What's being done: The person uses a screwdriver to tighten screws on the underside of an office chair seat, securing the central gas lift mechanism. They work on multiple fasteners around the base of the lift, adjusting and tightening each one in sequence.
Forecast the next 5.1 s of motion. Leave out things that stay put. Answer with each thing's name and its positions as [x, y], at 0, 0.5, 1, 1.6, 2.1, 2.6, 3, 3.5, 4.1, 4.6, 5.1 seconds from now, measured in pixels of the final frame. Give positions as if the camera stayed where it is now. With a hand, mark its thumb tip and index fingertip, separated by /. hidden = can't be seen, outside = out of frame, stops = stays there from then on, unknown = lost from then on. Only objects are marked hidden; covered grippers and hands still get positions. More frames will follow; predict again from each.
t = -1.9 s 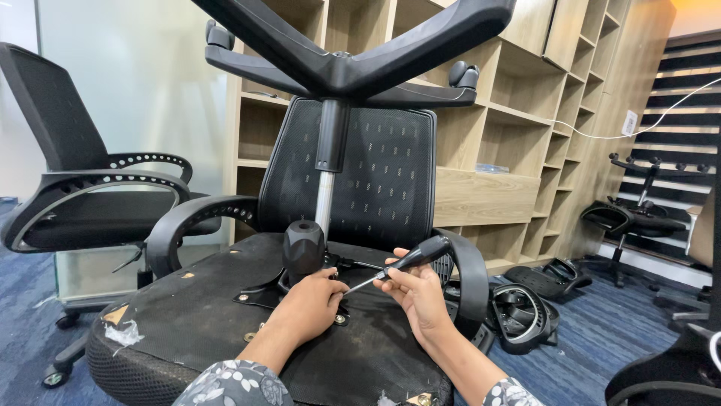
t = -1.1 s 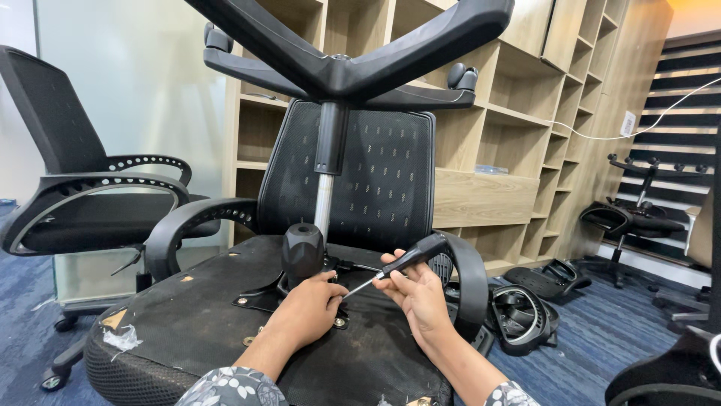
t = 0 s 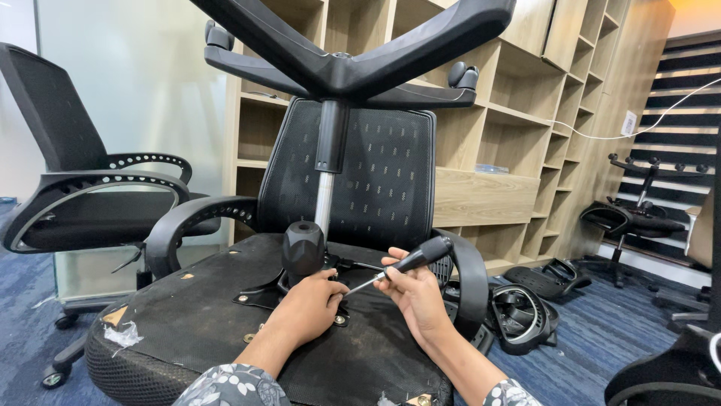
right hand: [391, 268]/[389, 251] [398, 270]/[390, 249] [395, 268]/[391, 254] [397, 267]/[397, 249] [400, 269]/[403, 248] [394, 268]/[402, 257] [397, 268]/[401, 252] [389, 268]/[391, 255] [383, 262]/[386, 263] [393, 264]/[391, 259] [399, 266]/[395, 250]

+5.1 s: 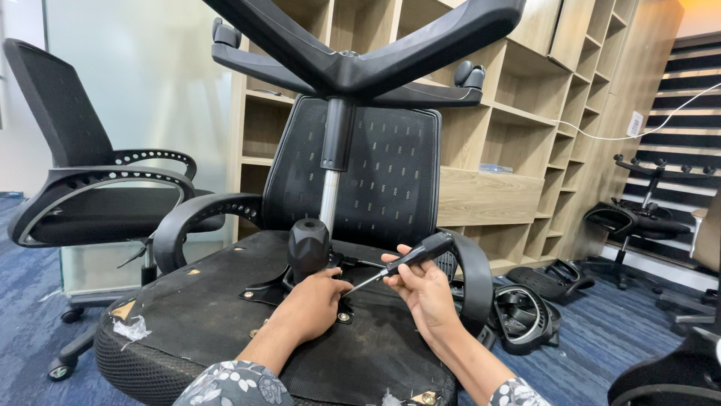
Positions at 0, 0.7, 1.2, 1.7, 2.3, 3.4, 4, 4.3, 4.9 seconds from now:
black-handled screwdriver: [406, 261] [404, 260] [404, 264] [406, 270] [417, 268] [424, 261] [430, 268] [432, 268] [441, 269]
black office chair with upturned wheel base: [326, 230] [326, 230] [326, 230] [326, 230] [328, 239] stops
small metal screw: hidden hidden hidden hidden [334, 325] [334, 325] [326, 323] [332, 332] [209, 293]
left hand: [336, 292]/[350, 288] [338, 292]/[351, 287] [339, 290]/[352, 288] [332, 279]/[339, 279] [294, 278]/[287, 275] [317, 281]/[311, 272] [327, 316]/[314, 307] [328, 328]/[326, 325] [192, 291]/[194, 292]
right hand: [403, 265]/[399, 250] [404, 264]/[402, 250] [406, 266]/[406, 251] [406, 264]/[406, 265] [421, 261]/[422, 259] [432, 248]/[430, 257] [435, 243]/[431, 257] [439, 240]/[434, 254] [448, 241]/[442, 254]

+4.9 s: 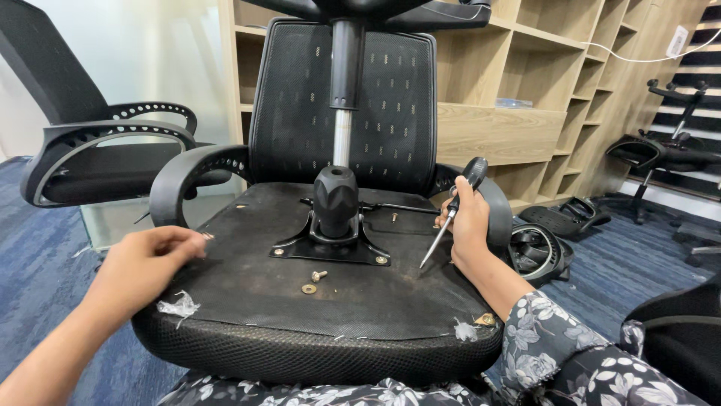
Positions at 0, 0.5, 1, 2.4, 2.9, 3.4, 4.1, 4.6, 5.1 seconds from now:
black-handled screwdriver: [454, 209] [442, 205] [420, 197] [384, 218] [371, 221] stops
black office chair with upturned wheel base: [340, 184] [346, 187] [347, 189] [355, 198] stops
small metal screw: [208, 237] [194, 241] [205, 263] [285, 245] hidden hidden hidden hidden hidden
left hand: [199, 241]/[202, 243] [192, 245]/[200, 248] [217, 265]/[225, 276] [309, 241]/[310, 228] [306, 270]/[310, 264] [305, 279]/[304, 270] [303, 280]/[312, 266] stops
right hand: [461, 178]/[455, 194] [448, 174]/[441, 192] [427, 165]/[419, 185] [392, 181]/[381, 199] [378, 185]/[366, 202] stops

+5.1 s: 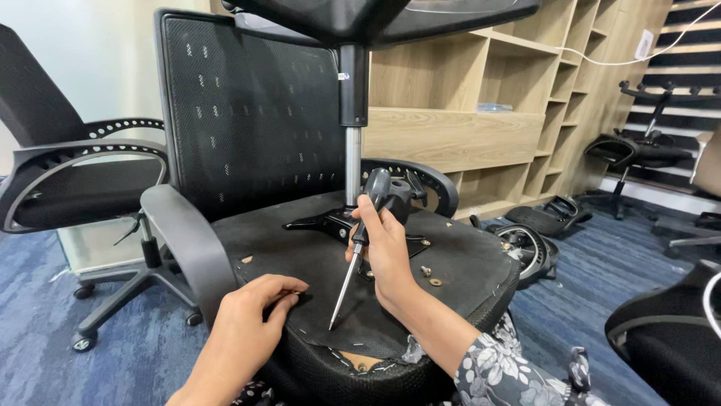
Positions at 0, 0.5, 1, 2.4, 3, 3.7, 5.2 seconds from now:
black-handled screwdriver: [360, 238] [361, 241] [365, 244] [350, 213] [357, 213] [357, 209] [325, 221]
left hand: [295, 297]/[302, 282] [295, 298]/[301, 286] [291, 298]/[299, 285] [293, 293]/[284, 257] [295, 292]/[284, 257] [289, 294]/[276, 256] [287, 292]/[271, 254]
right hand: [365, 201]/[355, 219] [363, 203]/[354, 221] [370, 207]/[361, 227] [361, 194]/[344, 199] [364, 195]/[345, 216] [353, 200]/[345, 202] [311, 218]/[311, 220]

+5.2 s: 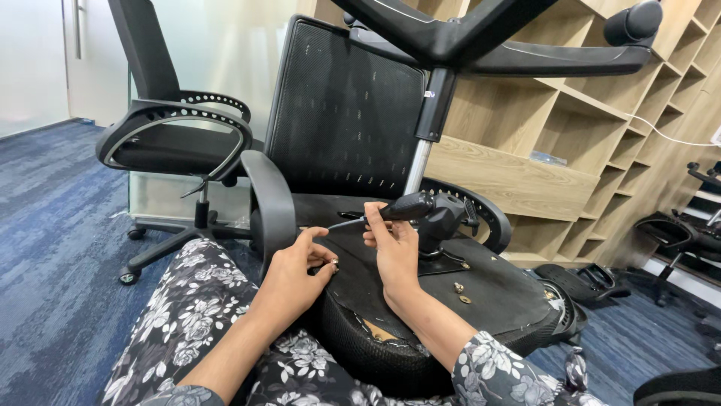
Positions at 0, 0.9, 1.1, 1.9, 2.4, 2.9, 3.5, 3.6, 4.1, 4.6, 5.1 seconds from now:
black-handled screwdriver: [380, 214] [379, 216] [379, 217] [385, 213] [363, 237] [363, 240] [369, 245] [372, 247] [376, 249] stops
small metal screw: [336, 265] [333, 262] [332, 262] [333, 262] [333, 264] [335, 268] [340, 273] [343, 275] stops
left hand: [332, 266]/[326, 231] [331, 266]/[325, 232] [330, 266]/[326, 232] [330, 265]/[328, 232] [326, 264]/[331, 232] [291, 224]/[250, 200] [306, 260]/[289, 252] [308, 263]/[292, 251] [309, 271]/[289, 268] [343, 273]/[353, 233] [348, 273]/[342, 245]
right hand: [370, 208]/[366, 210] [370, 209]/[360, 217] [371, 210]/[361, 219] [368, 210]/[360, 208] [338, 252]/[340, 234] [335, 261]/[341, 239] [342, 266]/[348, 246] [345, 269]/[351, 248] [351, 275]/[356, 249] stops

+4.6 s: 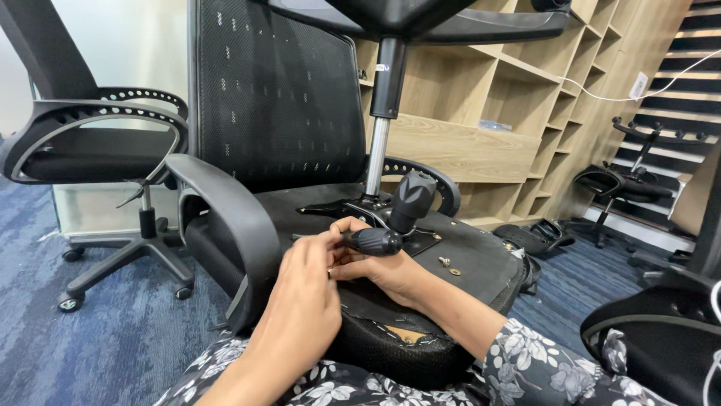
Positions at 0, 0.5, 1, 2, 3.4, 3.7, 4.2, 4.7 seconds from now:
black-handled screwdriver: [355, 239] [359, 239] [388, 201] [383, 172] [359, 171] [362, 177] [345, 175] [343, 175]
left hand: [326, 274]/[331, 229] [330, 271]/[319, 242] [325, 276]/[314, 240] [323, 272]/[317, 240] [330, 236]/[340, 212] [339, 224]/[333, 221] [344, 223]/[332, 221] [338, 204]/[336, 198]
right hand: [331, 273]/[331, 240] [333, 269]/[330, 241] [395, 188]/[370, 201] [397, 155]/[375, 157] [352, 171]/[353, 157] [357, 176]/[346, 166] [349, 184]/[332, 177] [338, 187]/[345, 186]

